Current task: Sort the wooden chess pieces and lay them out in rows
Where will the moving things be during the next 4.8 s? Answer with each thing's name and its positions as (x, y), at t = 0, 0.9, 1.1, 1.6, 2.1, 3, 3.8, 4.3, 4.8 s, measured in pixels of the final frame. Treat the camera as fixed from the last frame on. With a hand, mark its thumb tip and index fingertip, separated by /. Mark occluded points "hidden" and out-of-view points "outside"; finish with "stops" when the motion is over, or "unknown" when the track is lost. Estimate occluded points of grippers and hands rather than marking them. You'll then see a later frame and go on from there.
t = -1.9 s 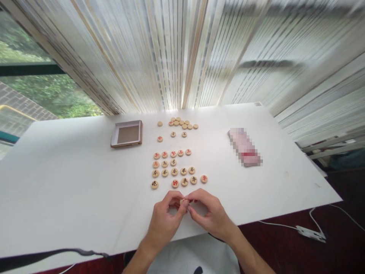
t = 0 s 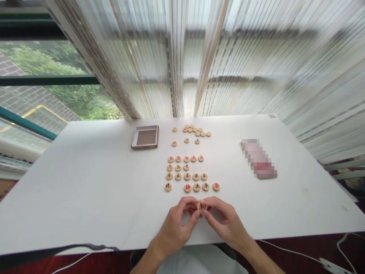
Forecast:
wooden chess piece with red character: (200, 206) (200, 203) (200, 203) (200, 207) (200, 207) (210, 199) (227, 184) (223, 184) (223, 185)
left hand: (198, 211)/(199, 202) (199, 210)/(200, 199) (198, 210)/(199, 199) (206, 208)/(200, 206) (202, 207)/(202, 207) (197, 209)/(202, 207) (195, 212)/(199, 209) stops
right hand: (204, 211)/(200, 203) (205, 209)/(201, 202) (204, 210)/(201, 201) (205, 212)/(200, 207) (203, 212)/(201, 206) (211, 204)/(211, 200) (229, 182)/(229, 179) (224, 180)/(229, 186) (229, 180)/(229, 180)

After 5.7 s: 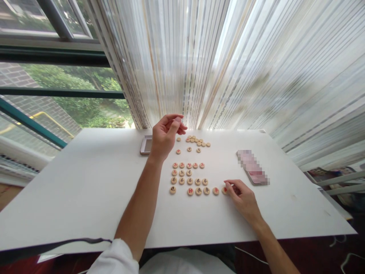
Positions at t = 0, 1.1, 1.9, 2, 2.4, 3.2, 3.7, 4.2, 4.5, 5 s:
wooden chess piece with black character: (208, 145) (201, 141) (197, 140) (197, 140) (198, 139) (198, 138) (198, 136) stops
left hand: (180, 119)/(183, 118) (194, 143)/(195, 140) (199, 140)/(200, 140) (198, 139)/(199, 140) (198, 142)/(200, 139) (199, 141)/(201, 139) (198, 138)/(201, 137) (199, 137)/(198, 136) (201, 136)/(196, 137) (198, 133)/(198, 135)
right hand: (227, 183)/(225, 183) (204, 141)/(201, 139) (199, 139)/(199, 139) (198, 138)/(199, 139) (199, 138)/(200, 140) (200, 136)/(201, 138) (201, 137)/(200, 136) (199, 139)/(197, 134) stops

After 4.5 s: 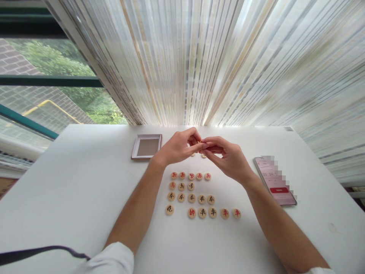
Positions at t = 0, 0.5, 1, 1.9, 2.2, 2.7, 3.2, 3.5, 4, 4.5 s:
right hand: (204, 152)/(202, 143) (206, 151)/(205, 140) (208, 148)/(206, 138) (211, 143)/(209, 141) (210, 144)/(206, 138) (208, 148)/(204, 136) (206, 151)/(203, 140) (206, 151)/(203, 140) (205, 150)/(205, 141) (208, 147)/(207, 141)

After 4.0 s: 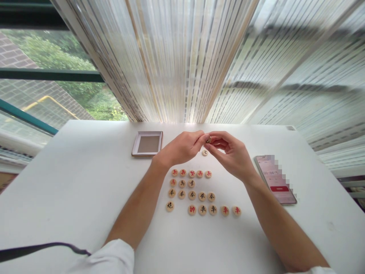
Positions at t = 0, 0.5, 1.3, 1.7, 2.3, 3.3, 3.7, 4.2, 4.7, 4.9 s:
wooden chess piece with black character: (208, 140) (209, 141) (211, 150) (211, 203) (191, 224) (181, 209) stops
left hand: (209, 137)/(206, 147) (210, 140)/(209, 144) (212, 159)/(215, 152) (193, 208)/(193, 200) (169, 218)/(173, 213) (168, 215)/(171, 209) (169, 215)/(171, 209) (171, 220)/(176, 211) (171, 219)/(181, 208) (170, 220)/(180, 209)
right hand: (207, 147)/(207, 138) (210, 144)/(209, 138) (213, 154)/(215, 150) (211, 207)/(208, 196) (190, 238)/(189, 219) (184, 206)/(181, 208) (184, 228)/(178, 216) (191, 231)/(186, 219) stops

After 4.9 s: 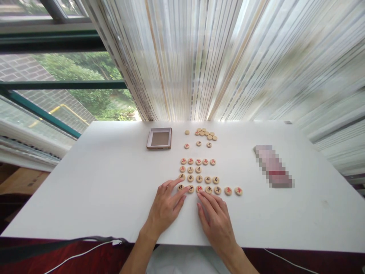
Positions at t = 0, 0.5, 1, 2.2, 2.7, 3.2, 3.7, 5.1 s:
wooden chess piece with black character: (187, 132) (187, 132) (188, 130) (223, 151) (223, 148) (225, 149) (227, 147) (222, 147)
left hand: (182, 197)/(190, 187) (188, 148)/(189, 137) (190, 133)/(191, 133) (214, 150)/(218, 144) (201, 141)/(202, 139) (198, 142)/(200, 138) (207, 140)/(209, 133) (223, 147)/(220, 147)
right hand: (201, 204)/(197, 193) (229, 174)/(224, 168) (227, 145)/(223, 147) (225, 151)/(222, 146) (224, 151)/(223, 146) (226, 150)/(225, 147) (228, 148)/(226, 146) (224, 150)/(224, 146)

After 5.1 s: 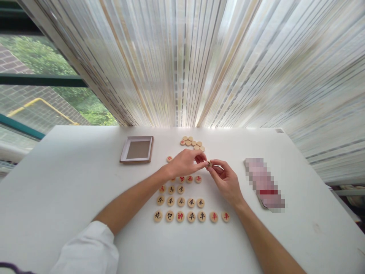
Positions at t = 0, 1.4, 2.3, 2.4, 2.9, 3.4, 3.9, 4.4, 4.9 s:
wooden chess piece with black character: (209, 164) (208, 165) (206, 169) (206, 170) (208, 170) (206, 167) (206, 171) (210, 167) (208, 170)
left hand: (209, 164)/(207, 163) (205, 167)/(208, 163) (206, 175)/(206, 171) (205, 175)/(205, 171) (206, 172)/(208, 169) (211, 169)/(205, 169) (206, 172)/(204, 175) (197, 161)/(200, 164) (210, 179)/(201, 179)
right hand: (210, 169)/(211, 162) (208, 170)/(207, 162) (209, 171)/(207, 171) (209, 171)/(206, 170) (209, 172)/(209, 165) (208, 175)/(208, 166) (207, 176)/(206, 170) (210, 170)/(209, 163) (211, 171)/(208, 168)

